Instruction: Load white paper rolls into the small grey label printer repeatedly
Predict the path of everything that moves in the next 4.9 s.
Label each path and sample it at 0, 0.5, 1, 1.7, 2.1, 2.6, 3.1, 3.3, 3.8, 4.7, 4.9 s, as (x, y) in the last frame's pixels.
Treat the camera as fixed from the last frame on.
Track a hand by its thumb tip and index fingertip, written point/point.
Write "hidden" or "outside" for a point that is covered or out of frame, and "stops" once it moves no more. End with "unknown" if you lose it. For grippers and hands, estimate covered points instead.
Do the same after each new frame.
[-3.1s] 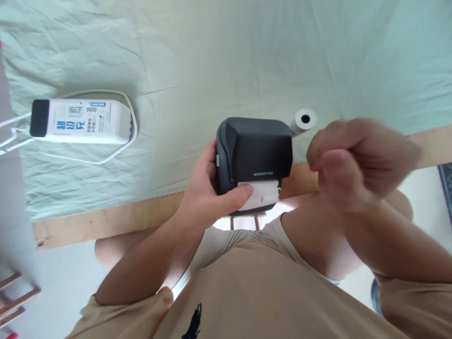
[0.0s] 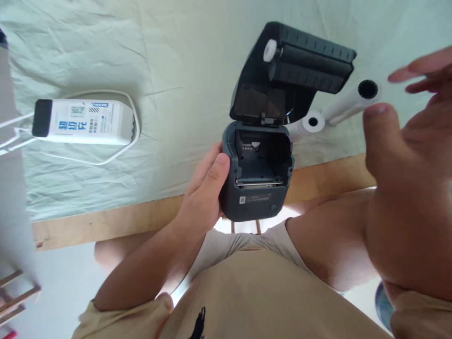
white paper roll with narrow core: (307, 125) (304, 129) (281, 160) (260, 169) (261, 170) hidden hidden hidden hidden (261, 165) (265, 166)
left hand: (221, 142)/(242, 147) (223, 144)/(241, 146) (243, 151)/(247, 141) (246, 169)/(244, 140) (259, 190)/(237, 140) (264, 194)/(236, 139) (257, 162)/(245, 138) (231, 146)/(241, 144) (215, 138)/(232, 156) (242, 159)/(248, 143) (243, 163)/(248, 144)
right hand: (338, 115)/(365, 73) (291, 149)/(287, 117) (273, 165)/(279, 162) (269, 186)/(268, 201) (289, 177)/(298, 143) (291, 170)/(282, 122) (268, 176)/(267, 123) (279, 168)/(267, 124) (272, 181)/(280, 126) (265, 156)/(255, 147) (270, 166)/(254, 148)

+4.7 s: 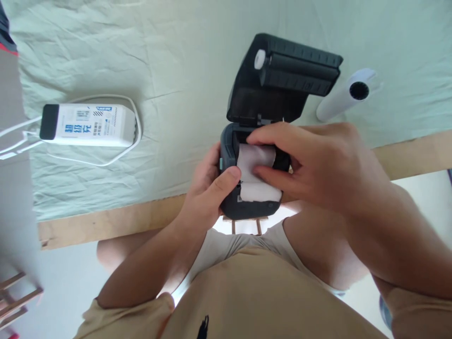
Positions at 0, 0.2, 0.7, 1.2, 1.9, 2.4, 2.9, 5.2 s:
white paper roll with wide black core: (343, 100) (343, 100) (343, 100) (343, 100) (335, 110) (338, 111) (308, 158) hidden
white paper roll with narrow core: (257, 165) (261, 166) (335, 118) (299, 125) stops
left hand: (238, 159)/(244, 144) (240, 163)/(245, 145) (238, 156)/(241, 148) (234, 158)/(240, 145) (228, 159)/(243, 151) (227, 160)/(243, 149) (237, 156)/(243, 149) unknown
right hand: (261, 156)/(251, 148) (266, 165)/(250, 148) (289, 131)/(307, 122) (327, 118)/(352, 85) (315, 128)/(326, 91) (324, 131)/(325, 87) (280, 160)/(280, 156) (273, 167)/(306, 179)

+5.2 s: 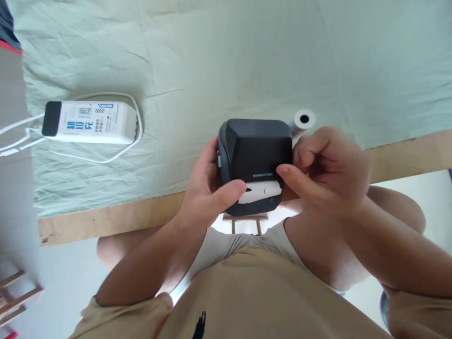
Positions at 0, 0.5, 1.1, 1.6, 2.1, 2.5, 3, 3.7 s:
white paper roll with wide black core: hidden hidden hidden hidden hidden (257, 163) (404, 54) (340, 97)
right hand: (273, 164)/(306, 175) (264, 167)/(310, 176) (285, 157)/(298, 183) (266, 183)/(307, 171) (299, 143)/(331, 158) (268, 145)/(272, 154) (433, 38)/(351, 47) (334, 116)/(342, 88)

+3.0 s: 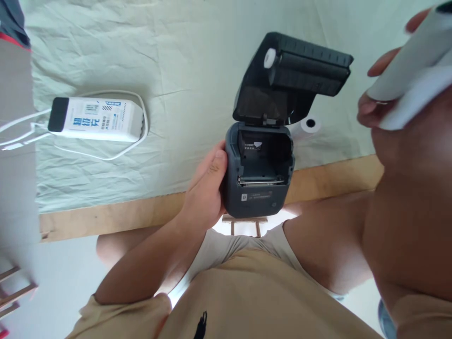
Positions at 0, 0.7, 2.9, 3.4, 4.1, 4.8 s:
white paper roll with wide black core: (412, 64) (348, 103) stops
white paper roll with narrow core: (304, 127) (304, 127) (262, 170) (264, 171) hidden hidden
left hand: (224, 141)/(240, 145) (229, 137)/(242, 151) (267, 182)/(238, 141) (265, 198)/(240, 131) (255, 161)/(246, 140) (247, 158)/(247, 143)
right hand: (441, 50)/(359, 54) (339, 121)/(349, 94) (266, 182)/(271, 201) (298, 158)/(325, 99) (269, 179)/(269, 125) (270, 170)/(266, 126)

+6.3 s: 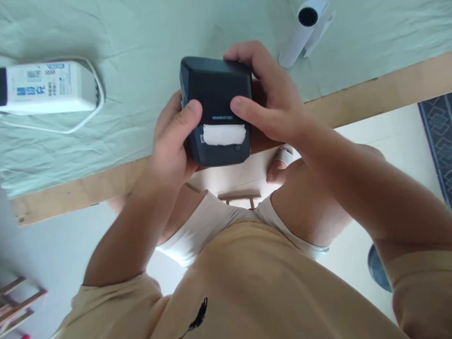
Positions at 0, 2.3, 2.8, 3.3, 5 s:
small grey label printer: (217, 111) (211, 108) (210, 105) (211, 106) (214, 113)
white paper roll with wide black core: (299, 35) (299, 35) (299, 35) (295, 35) (230, 66)
white paper roll with narrow core: hidden hidden (371, 10) outside outside
left hand: (217, 93)/(216, 93) (186, 90)/(202, 82) (174, 82)/(203, 77) (173, 84)/(201, 78) (195, 101)/(202, 86)

